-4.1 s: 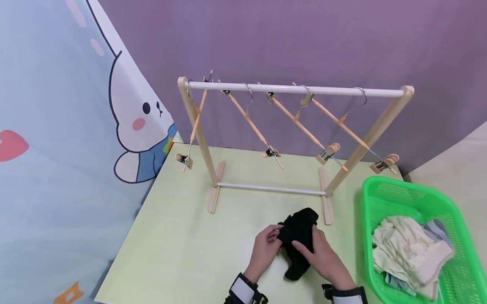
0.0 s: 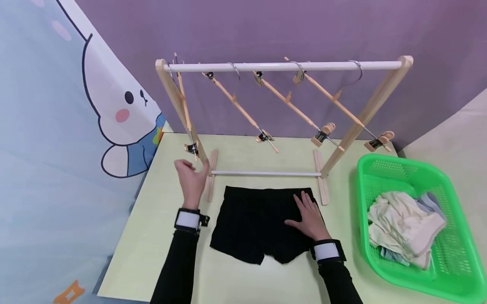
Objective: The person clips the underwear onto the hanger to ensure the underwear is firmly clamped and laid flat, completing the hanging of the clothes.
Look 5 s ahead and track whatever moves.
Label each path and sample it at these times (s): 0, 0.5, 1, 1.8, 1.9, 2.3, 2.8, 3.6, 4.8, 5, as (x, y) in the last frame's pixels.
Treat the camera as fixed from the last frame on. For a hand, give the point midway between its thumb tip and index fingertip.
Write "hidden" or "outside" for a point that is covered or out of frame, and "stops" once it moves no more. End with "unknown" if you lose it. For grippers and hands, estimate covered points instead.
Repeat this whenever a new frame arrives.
wooden clip hanger: (335, 101) (335, 101) (335, 101) (336, 103) (336, 103) (340, 102) (344, 123) (286, 176) (264, 184) (264, 184)
left hand: (198, 162) (196, 126) (195, 128) (195, 127) (195, 128) (194, 127) (196, 125) (195, 125) (219, 171) (254, 179)

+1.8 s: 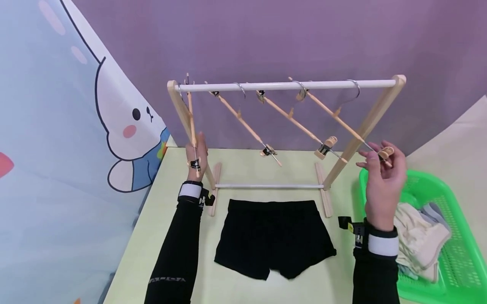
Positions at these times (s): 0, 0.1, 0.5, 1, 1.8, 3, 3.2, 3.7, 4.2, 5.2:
black boxer shorts: (272, 236) (272, 236) (272, 236) (272, 236) (272, 236) (272, 236) (272, 236) (272, 236) (272, 236) (283, 235)
wooden clip hanger: (336, 117) (335, 117) (339, 116) (344, 136) (289, 187) (267, 196) stops
left hand: (201, 140) (201, 141) (200, 141) (202, 138) (201, 139) (223, 183) (258, 190) (297, 192) (302, 195) (303, 190)
right hand: (376, 149) (378, 147) (383, 147) (388, 171) (325, 191) (295, 193) (295, 192) (296, 194) (299, 195) (304, 206)

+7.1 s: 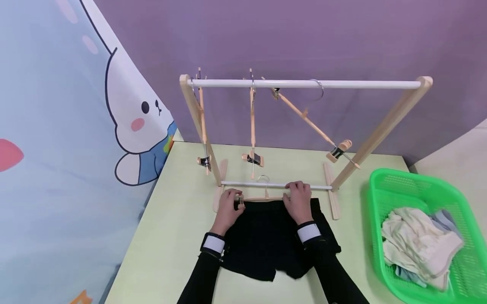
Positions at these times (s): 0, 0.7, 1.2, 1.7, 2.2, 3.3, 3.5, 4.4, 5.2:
left hand: (241, 200) (237, 202) (234, 201) (239, 206) (240, 203) (235, 201) (235, 201) (211, 154) (212, 147)
right hand: (283, 191) (239, 201) (239, 196) (240, 200) (241, 197) (300, 191) (308, 202) (304, 213) (303, 206)

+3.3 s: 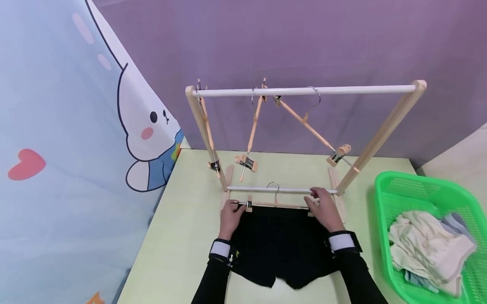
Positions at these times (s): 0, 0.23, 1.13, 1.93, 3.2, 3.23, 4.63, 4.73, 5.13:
black boxer shorts: (278, 245) (281, 245) (280, 245) (279, 244) (357, 177) (358, 175) (349, 166) (347, 167) (325, 150)
wooden clip hanger: (276, 205) (276, 205) (276, 206) (275, 205) (358, 146) (359, 144) (348, 130) (343, 129) (340, 122)
left hand: (240, 205) (241, 205) (216, 159) (217, 153) (220, 154) (220, 154) (220, 155) (220, 155) (222, 164)
right hand: (304, 195) (313, 205) (310, 216) (308, 209) (402, 176) (404, 176) (400, 162) (390, 164) (360, 181)

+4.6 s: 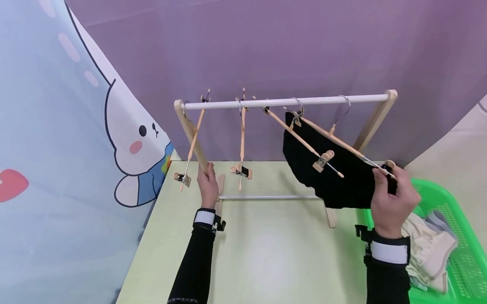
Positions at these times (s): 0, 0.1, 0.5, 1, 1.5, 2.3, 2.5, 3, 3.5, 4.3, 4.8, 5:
black boxer shorts: (332, 171) (330, 172) (310, 157) (330, 162) stops
wooden clip hanger: (331, 136) (327, 136) (324, 129) (329, 130) stops
cream underwear: (428, 249) (428, 249) (428, 249) (428, 249) (428, 249) (428, 249) (428, 249) (428, 249) (419, 238) (426, 243) (442, 247) (420, 254)
left hand: (210, 164) (210, 164) (213, 174) (210, 195) (219, 206) (270, 222) (295, 234) (342, 252) (379, 268) (381, 273) stops
right hand: (380, 165) (371, 167) (346, 185) (333, 210) (361, 216) (413, 238) (414, 242) (431, 250) (422, 254) (461, 228) outside (460, 222)

